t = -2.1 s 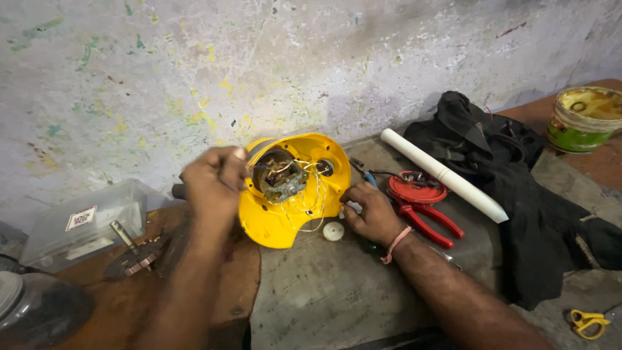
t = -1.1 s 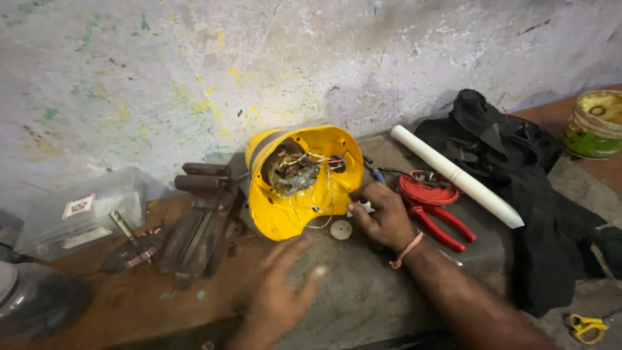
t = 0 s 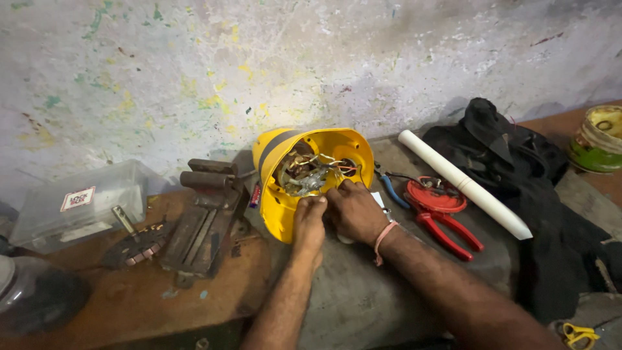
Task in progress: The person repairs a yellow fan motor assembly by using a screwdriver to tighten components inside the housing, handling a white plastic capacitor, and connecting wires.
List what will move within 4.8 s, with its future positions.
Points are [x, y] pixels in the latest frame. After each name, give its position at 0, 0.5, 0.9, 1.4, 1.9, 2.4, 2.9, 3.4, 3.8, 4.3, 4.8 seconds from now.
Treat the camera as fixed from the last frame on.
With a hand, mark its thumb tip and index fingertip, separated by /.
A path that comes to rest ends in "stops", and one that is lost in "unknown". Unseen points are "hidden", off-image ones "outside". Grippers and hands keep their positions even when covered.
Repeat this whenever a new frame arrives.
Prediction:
left hand: [322, 202]/[322, 198] [328, 214]/[321, 208] [317, 209]/[300, 200] [314, 194]/[313, 189] [315, 200]/[317, 196] [316, 201]/[314, 198] [330, 221]/[335, 189] [331, 214]/[330, 207] [332, 216]/[329, 210] [344, 218]/[335, 209] [341, 218]/[336, 208]
right hand: [328, 212]/[330, 202] [332, 218]/[334, 207] [332, 225]/[328, 212] [339, 228]/[331, 218] [340, 224]/[332, 213] [342, 221]/[329, 209] [344, 222]/[336, 207] [353, 196]/[355, 186] [346, 193]/[359, 188] [341, 197]/[344, 189] [349, 196]/[344, 179]

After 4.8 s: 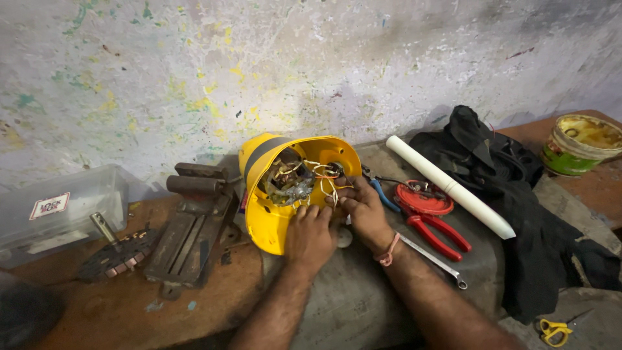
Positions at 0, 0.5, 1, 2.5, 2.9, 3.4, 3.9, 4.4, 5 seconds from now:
right hand: [341, 200]/[337, 183] [326, 196]/[339, 185] [334, 196]/[338, 182] [340, 197]/[344, 192] [346, 195]/[354, 192] [331, 202]/[340, 195] [343, 199]/[347, 194] [333, 207]/[339, 199] [334, 197]/[332, 189]

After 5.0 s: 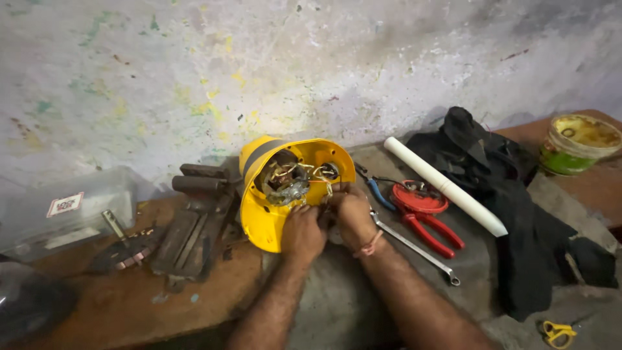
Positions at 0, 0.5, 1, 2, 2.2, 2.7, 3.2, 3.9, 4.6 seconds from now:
left hand: [327, 215]/[320, 213] [317, 216]/[318, 213] [323, 215]/[323, 212] [324, 215]/[323, 211] [330, 203]/[319, 190] [329, 191]/[321, 175] [321, 209]/[323, 180] [321, 211]/[321, 185] [324, 212]/[323, 180]
right hand: [330, 196]/[329, 188] [327, 203]/[332, 186] [337, 197]/[334, 188] [334, 197]/[333, 200] [333, 199]/[337, 199] [333, 201]/[339, 201] [342, 186]/[361, 161] [332, 169]/[351, 155] [332, 174]/[351, 155]

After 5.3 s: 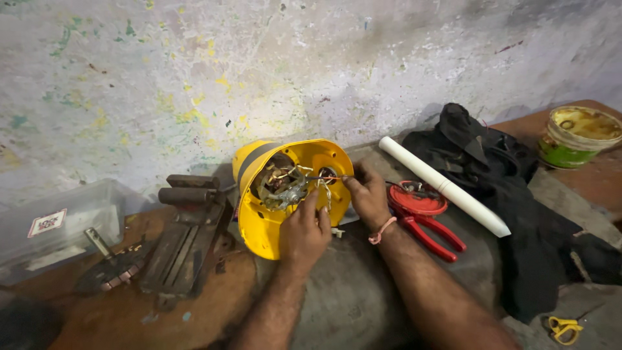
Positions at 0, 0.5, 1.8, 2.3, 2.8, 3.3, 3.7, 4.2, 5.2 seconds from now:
left hand: [324, 211]/[315, 188] [329, 201]/[323, 180] [331, 188]/[321, 186] [334, 203]/[330, 187] [337, 209]/[333, 189] [332, 207]/[316, 179] [334, 205]/[321, 178] [328, 216]/[321, 184] [325, 202]/[310, 181]

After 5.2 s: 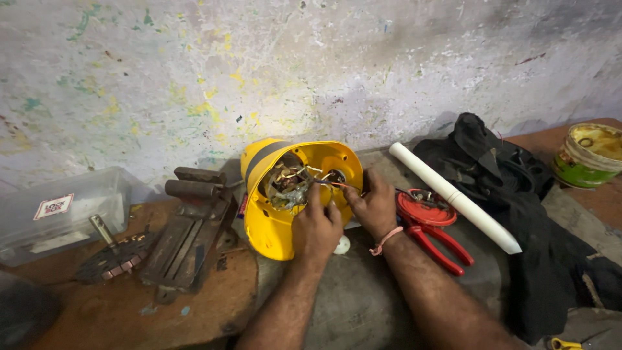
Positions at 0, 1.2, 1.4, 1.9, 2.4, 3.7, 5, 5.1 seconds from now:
left hand: [333, 202]/[318, 180] [339, 184]/[332, 178] [328, 201]/[322, 189] [313, 188]/[305, 139] [320, 180]/[302, 127] [329, 230]/[314, 219] [316, 238]/[306, 213] [283, 223]/[257, 198]

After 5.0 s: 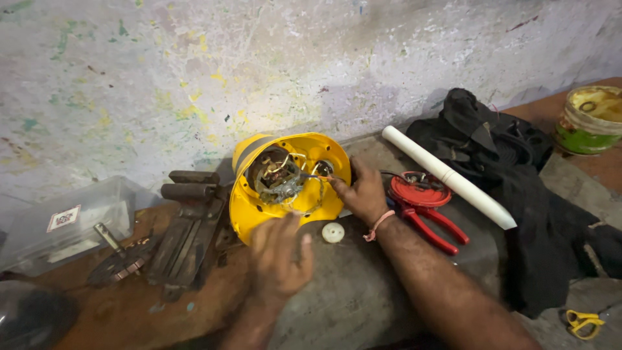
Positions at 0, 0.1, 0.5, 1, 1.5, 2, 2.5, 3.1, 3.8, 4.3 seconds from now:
green-handled screwdriver: hidden hidden [366, 214] [365, 218] [341, 233] [319, 215] [317, 214] [317, 215] [306, 212] [318, 216]
left hand: [301, 232]/[289, 207] [264, 219]/[234, 197] [255, 205]/[237, 169] [263, 227]/[231, 190] [263, 227]/[232, 198] stops
right hand: [333, 178]/[343, 169] [333, 178]/[342, 167] [398, 172]/[411, 161] [374, 235]/[381, 221] [378, 257]/[385, 238] [345, 229]/[348, 216] [344, 230]/[346, 217] [344, 229]/[346, 216] [338, 230]/[330, 219] [343, 234]/[345, 223]

